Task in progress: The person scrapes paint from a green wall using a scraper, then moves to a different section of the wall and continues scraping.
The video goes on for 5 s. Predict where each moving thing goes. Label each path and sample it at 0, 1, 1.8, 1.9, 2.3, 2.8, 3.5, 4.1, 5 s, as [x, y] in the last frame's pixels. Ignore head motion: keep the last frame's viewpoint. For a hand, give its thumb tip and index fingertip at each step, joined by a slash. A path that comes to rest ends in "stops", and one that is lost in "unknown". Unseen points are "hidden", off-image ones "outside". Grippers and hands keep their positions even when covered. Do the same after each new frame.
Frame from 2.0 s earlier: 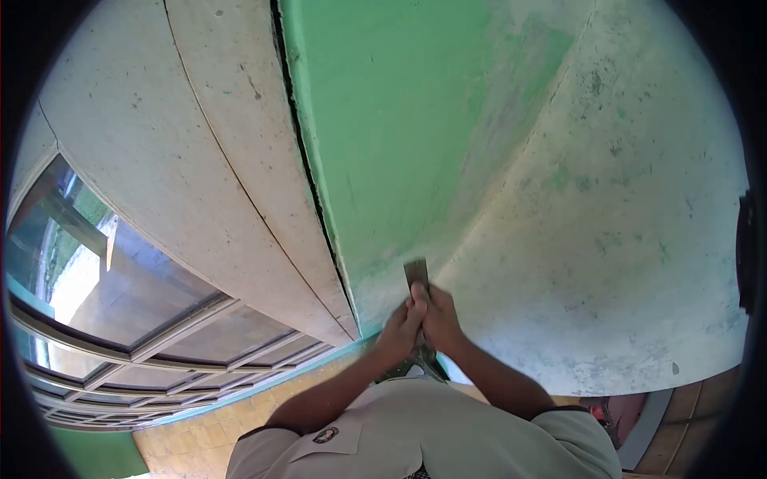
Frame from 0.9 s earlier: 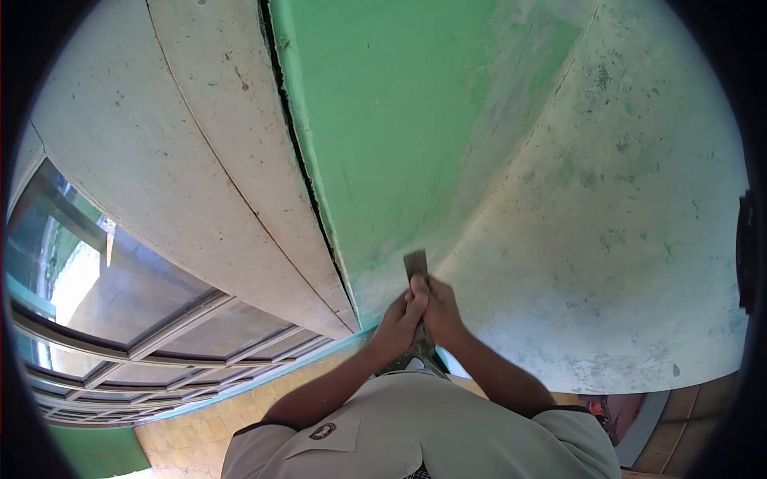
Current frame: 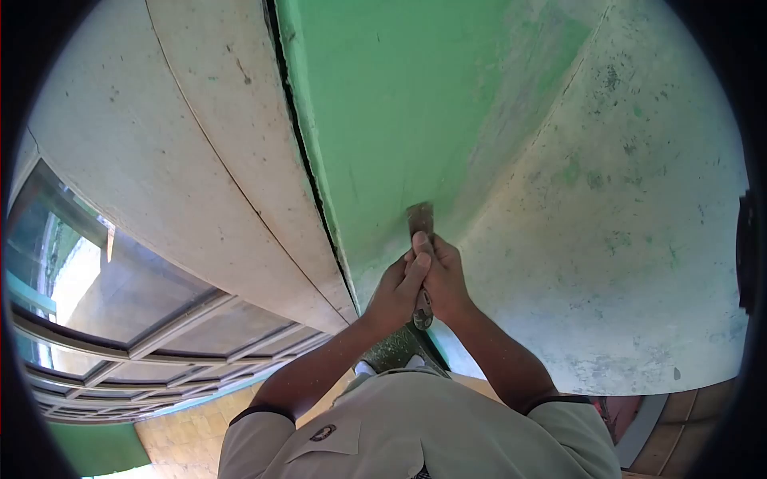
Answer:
metal paint scraper: [422, 242] [410, 257] [412, 294] [408, 269] [416, 289] [414, 289] [408, 242] [413, 225] [407, 287]
left hand: [424, 253]/[429, 265] [418, 268]/[421, 287] [415, 302]/[421, 303] [409, 283]/[411, 290] [418, 302]/[426, 308] [418, 300]/[426, 309] [408, 259]/[413, 275] [413, 234]/[423, 255] [414, 310]/[422, 313]
right hand: [420, 236]/[410, 257] [409, 248]/[402, 271] [410, 289]/[405, 306] [403, 268]/[401, 283] [415, 283]/[406, 299] [413, 288]/[408, 304] [406, 240]/[402, 259] [413, 218]/[403, 244] [412, 281]/[402, 295]

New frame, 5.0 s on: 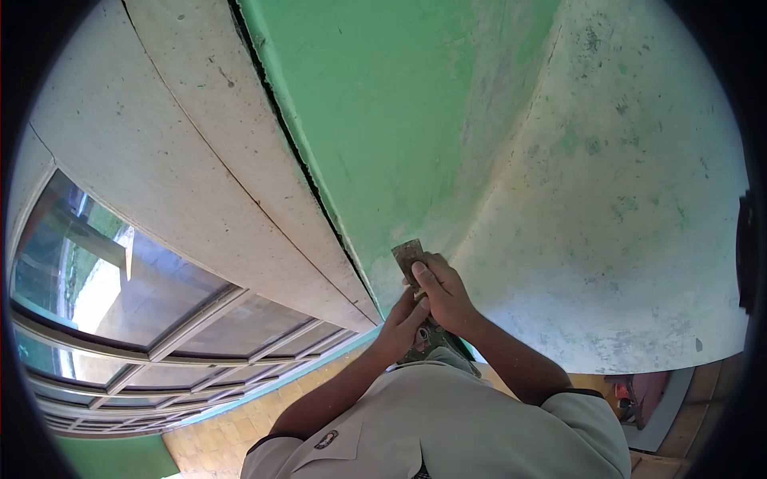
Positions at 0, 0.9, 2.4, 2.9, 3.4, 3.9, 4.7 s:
metal paint scraper: [415, 271] [425, 259] [425, 272] [427, 270] [424, 266] [430, 267] [415, 232]
small gray sandpaper roll: hidden [476, 303] [473, 281] [459, 276] [446, 271] [450, 270] [438, 230]
left hand: [423, 293]/[432, 297] [445, 281]/[448, 282] [425, 280]/[443, 287] [429, 282]/[443, 281] [426, 283]/[438, 283] [430, 284]/[439, 293] [423, 255]/[429, 268]
right hand: [418, 264]/[410, 279] [488, 286]/[485, 277] [470, 271]/[460, 256] [440, 276]/[430, 275] [428, 269]/[425, 278] [433, 266]/[432, 274] [418, 227]/[430, 244]

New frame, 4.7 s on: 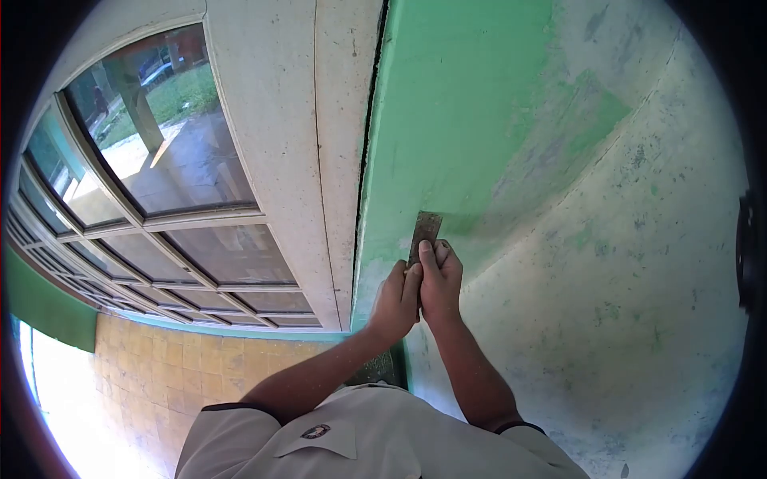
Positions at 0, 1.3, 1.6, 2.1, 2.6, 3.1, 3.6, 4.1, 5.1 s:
metal paint scraper: [422, 247] [410, 275] [412, 267] [416, 272] [416, 270] [409, 261] [411, 256] [423, 240] [408, 267]
small gray sandpaper roll: [441, 254] [426, 281] [428, 270] [434, 276] [432, 273] [424, 267] [425, 264] [441, 251] [421, 275]
left hand: [418, 268]/[417, 283] [405, 287]/[408, 299] [406, 284]/[407, 299] [412, 290]/[413, 304] [412, 286]/[415, 302] [403, 279]/[407, 289] [407, 273]/[410, 282] [418, 262]/[416, 271] [403, 285]/[402, 294]
right hand: [426, 243]/[428, 262] [413, 268]/[416, 288] [415, 261]/[418, 283] [420, 267]/[423, 289] [419, 264]/[423, 285] [410, 258]/[416, 279] [413, 254]/[416, 274] [427, 235]/[432, 260] [410, 265]/[414, 285]

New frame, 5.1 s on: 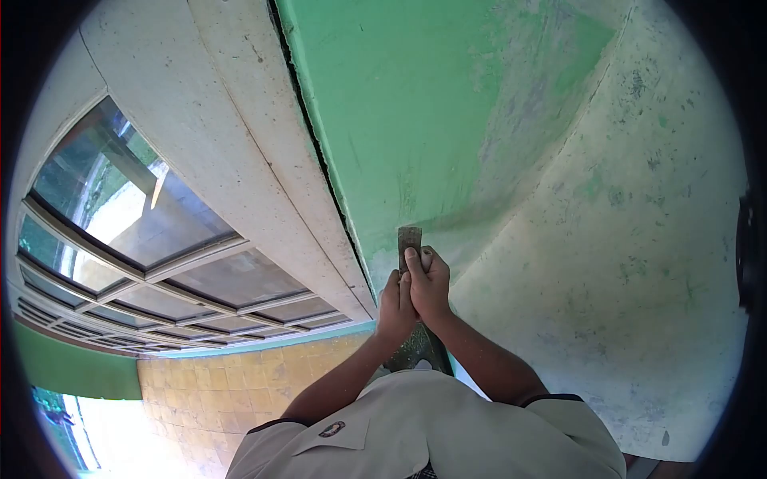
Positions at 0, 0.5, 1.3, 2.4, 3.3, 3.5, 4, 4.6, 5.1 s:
metal paint scraper: [410, 254] [412, 240] [410, 236] [399, 250] [404, 255] [398, 222] [396, 242] [393, 243] [388, 226]
small gray sandpaper roll: [425, 260] [432, 245] [429, 240] [418, 253] [424, 257] [419, 225] [414, 246] [414, 248] [407, 228]
left hand: [409, 274]/[411, 283] [412, 262]/[414, 270] [411, 259]/[413, 268] [402, 269]/[420, 278] [410, 274]/[426, 282] [403, 243]/[420, 261] [400, 261]/[420, 274] [401, 266]/[416, 272] [394, 244]/[409, 255]
right hand: [411, 252]/[420, 272] [416, 237]/[425, 260] [412, 230]/[423, 254] [401, 247]/[407, 265] [407, 253]/[411, 268] [400, 217]/[407, 238] [397, 240]/[405, 258] [395, 241]/[399, 260] [391, 221]/[394, 240]

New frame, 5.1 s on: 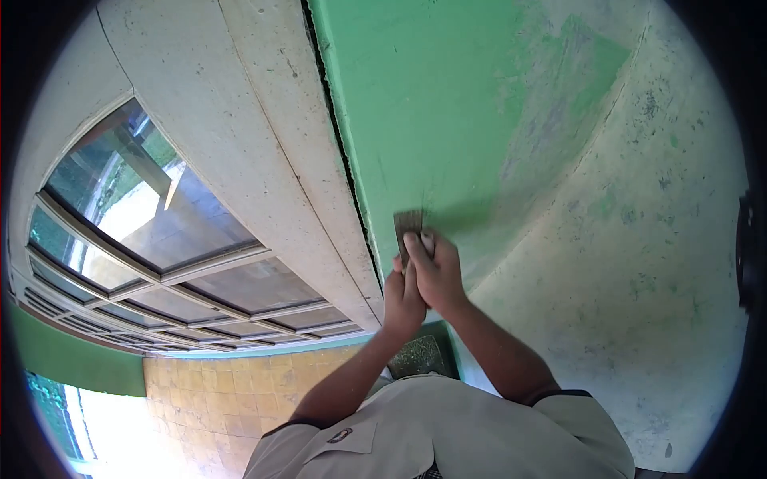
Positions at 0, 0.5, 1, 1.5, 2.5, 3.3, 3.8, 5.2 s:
metal paint scraper: [409, 241] [408, 265] [408, 260] [405, 252] [411, 269] [401, 217] [405, 275] [390, 263]
small gray sandpaper roll: [428, 243] [427, 268] [426, 263] [425, 257] [429, 272] [425, 221] [422, 278] [406, 267]
left hand: [414, 258]/[428, 269] [416, 286]/[430, 287] [414, 284]/[432, 284] [410, 274]/[428, 282] [419, 292]/[431, 298] [406, 250]/[421, 262] [411, 297]/[424, 304] [397, 287]/[410, 296]
right hand: [412, 235]/[414, 255] [411, 262]/[416, 280] [411, 259]/[418, 278] [407, 249]/[415, 271] [412, 266]/[416, 284] [403, 218]/[409, 244] [406, 272]/[410, 289] [391, 260]/[396, 279]

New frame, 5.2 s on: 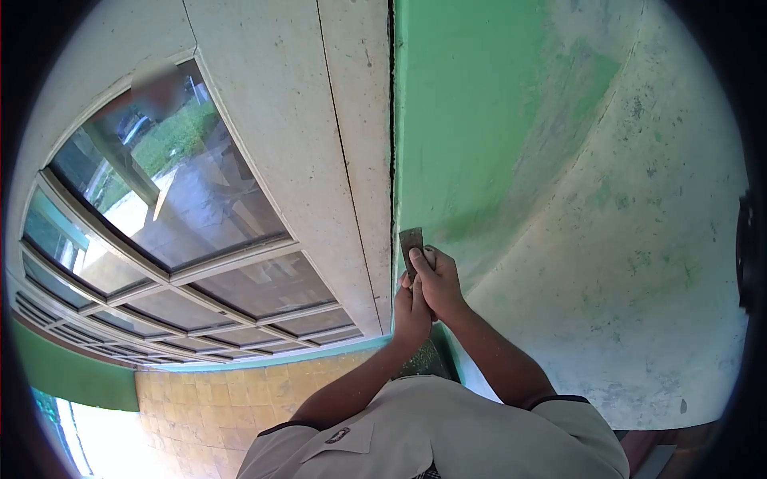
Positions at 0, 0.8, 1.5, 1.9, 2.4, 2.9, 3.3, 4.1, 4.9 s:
metal paint scraper: [412, 255] [416, 260] [414, 247] [421, 235] [445, 314] [433, 298] [427, 305] [436, 300] [424, 253]
small gray sandpaper roll: [429, 257] [434, 263] [430, 246] [439, 239] hidden hidden hidden [395, 328] [412, 308]
left hand: [419, 278]/[430, 287] [424, 283]/[439, 290] [418, 272]/[426, 273] [423, 261]/[437, 262] [437, 325]/[444, 329] [429, 305]/[435, 310] [424, 312]/[430, 314] [389, 320]/[401, 329] [414, 262]/[427, 287]
right hand: [414, 251]/[419, 270] [417, 255]/[421, 274] [414, 240]/[418, 260] [421, 233]/[428, 253] [452, 301]/[441, 301] [424, 332]/[429, 325] [429, 327]/[427, 318] [442, 284]/[430, 301] [425, 244]/[420, 264]

